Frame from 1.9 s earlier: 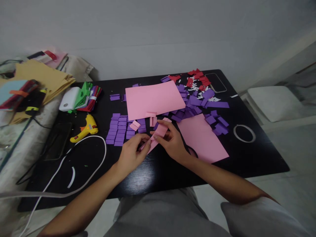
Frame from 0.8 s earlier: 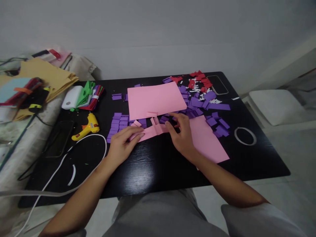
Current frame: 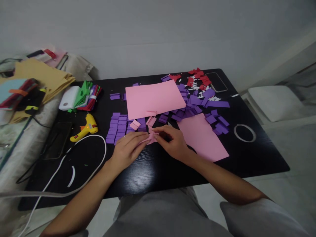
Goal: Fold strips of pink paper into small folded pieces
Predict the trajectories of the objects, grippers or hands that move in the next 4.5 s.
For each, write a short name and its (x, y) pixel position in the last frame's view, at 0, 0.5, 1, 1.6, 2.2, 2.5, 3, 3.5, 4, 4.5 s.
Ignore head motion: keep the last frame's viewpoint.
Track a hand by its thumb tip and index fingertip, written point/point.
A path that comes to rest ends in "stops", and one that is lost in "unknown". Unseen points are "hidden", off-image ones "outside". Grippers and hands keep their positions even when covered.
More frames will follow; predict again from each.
pink paper strip: (152, 136) (151, 138) (149, 139) (143, 140) (142, 140) (142, 139) (143, 141) (143, 139) (141, 138) (146, 129)
left hand: (146, 143)/(151, 137) (147, 143)/(152, 138) (149, 141)/(147, 138) (146, 143)/(142, 130) (148, 140)/(141, 127) (148, 141)/(142, 128) (148, 142)/(141, 129) (151, 139)/(147, 132) (146, 137)/(143, 130) (146, 137)/(134, 132)
right hand: (155, 135)/(152, 132) (153, 136)/(152, 137) (151, 139)/(150, 138) (151, 139)/(150, 136) (150, 140)/(150, 140) (151, 140)/(151, 140) (150, 141)/(151, 140) (149, 142)/(149, 139) (148, 152)/(148, 146) (152, 141)/(157, 135)

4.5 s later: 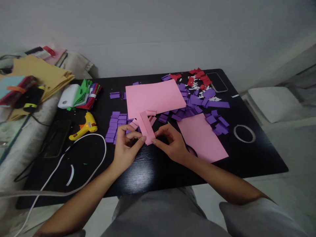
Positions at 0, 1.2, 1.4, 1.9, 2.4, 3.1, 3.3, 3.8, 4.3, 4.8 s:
pink paper strip: (146, 129) (144, 130) (144, 130) (147, 141) (149, 140) (155, 153) (156, 159) (155, 154) stops
left hand: (146, 137)/(134, 131) (146, 142)/(151, 141) (147, 145)/(151, 141) (144, 142)/(150, 137) (147, 140)/(150, 136) (145, 147)/(153, 143) (147, 149)/(150, 145) stops
right hand: (152, 141)/(157, 135) (151, 139)/(151, 136) (153, 136)/(153, 134) (155, 136)/(151, 135) (151, 139)/(149, 136) (150, 143)/(148, 140) (150, 144)/(148, 142) (151, 142)/(150, 138) (151, 142)/(151, 139) (150, 147)/(151, 141)

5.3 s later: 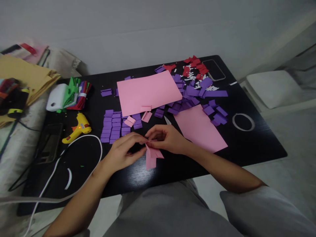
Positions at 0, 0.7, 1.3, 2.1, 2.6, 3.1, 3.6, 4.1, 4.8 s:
pink paper strip: (152, 155) (154, 158) (152, 154) (150, 157) (151, 159) (151, 158) (152, 152) (147, 158) (146, 162)
left hand: (145, 147)/(148, 143) (147, 150)/(149, 145) (144, 149)/(147, 144) (142, 150)/(145, 149) (145, 155)/(146, 153) (144, 154)/(145, 154) (139, 153)/(147, 152) (146, 154)/(146, 151) (145, 150)/(146, 150)
right hand: (146, 146)/(145, 138) (147, 149)/(147, 141) (149, 143)/(150, 138) (155, 151)/(145, 152) (153, 155)/(145, 157) (153, 157)/(159, 149) (151, 155)/(154, 148) (149, 156)/(152, 151) (148, 161)/(147, 153)

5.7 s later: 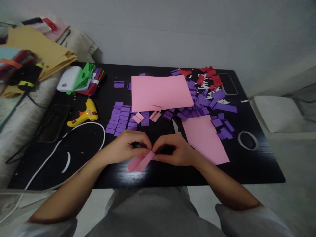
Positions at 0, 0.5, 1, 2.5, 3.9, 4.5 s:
pink paper strip: (142, 161) (142, 161) (148, 159) (149, 166) (148, 154) (147, 159)
left hand: (150, 150)/(151, 152) (150, 150)/(151, 150) (152, 152)/(151, 148) (154, 159)/(152, 150) (149, 146)/(146, 139) (152, 147)/(147, 143)
right hand: (153, 160)/(153, 154) (153, 159)/(156, 157) (152, 163)/(151, 154) (152, 161)/(154, 156) (153, 157)/(147, 143) (153, 158)/(153, 151)

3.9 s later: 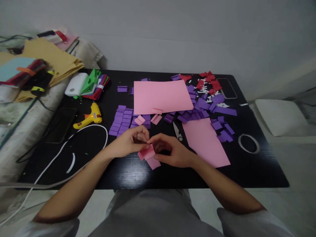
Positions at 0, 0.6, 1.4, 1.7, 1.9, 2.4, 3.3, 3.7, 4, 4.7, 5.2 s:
pink paper strip: (150, 155) (148, 160) (151, 160) (152, 150) (152, 146) (154, 140) (153, 144) (154, 144) (155, 134) (151, 133) (150, 133)
left hand: (151, 147)/(148, 141) (153, 148)/(148, 145) (152, 148)/(150, 147) (142, 143)/(151, 140) (148, 146)/(149, 143) (153, 139)/(147, 135) (148, 137)/(151, 139) (146, 138)/(154, 140) (146, 129)/(148, 130) (156, 138)/(154, 137) (156, 137)/(153, 137)
right hand: (154, 158)/(149, 145) (154, 159)/(154, 152) (154, 160)/(153, 155) (154, 149)/(154, 147) (155, 145)/(156, 142) (155, 142)/(160, 136) (161, 137)/(160, 136) (157, 136)/(157, 138) (157, 136)/(158, 136) (155, 138)/(156, 140) (154, 139)/(157, 137)

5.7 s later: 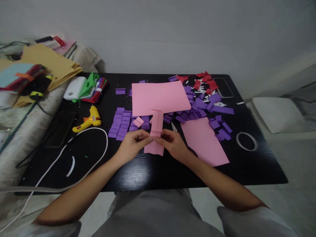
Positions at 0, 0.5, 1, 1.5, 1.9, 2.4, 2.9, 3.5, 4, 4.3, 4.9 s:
pink paper strip: (156, 134) (158, 133) (155, 133) (156, 134) (154, 129) (155, 132) (156, 132) (152, 134) (147, 136) (150, 140) (151, 142)
left hand: (155, 139)/(152, 140) (151, 136)/(148, 139) (153, 137)/(150, 138) (151, 134)/(146, 130) (146, 134)/(147, 133) (150, 140)/(152, 138) (151, 145)/(156, 140) (149, 134)/(142, 121) (152, 138)/(147, 126) (152, 137)/(149, 131) (148, 135)/(152, 136)
right hand: (153, 139)/(155, 139) (156, 135)/(158, 136) (155, 136)/(157, 138) (155, 139)/(156, 137) (155, 139)/(163, 139) (154, 141)/(155, 136) (156, 138)/(156, 134) (155, 139)/(167, 114) (154, 140)/(154, 133) (155, 138)/(155, 136) (156, 137)/(156, 136)

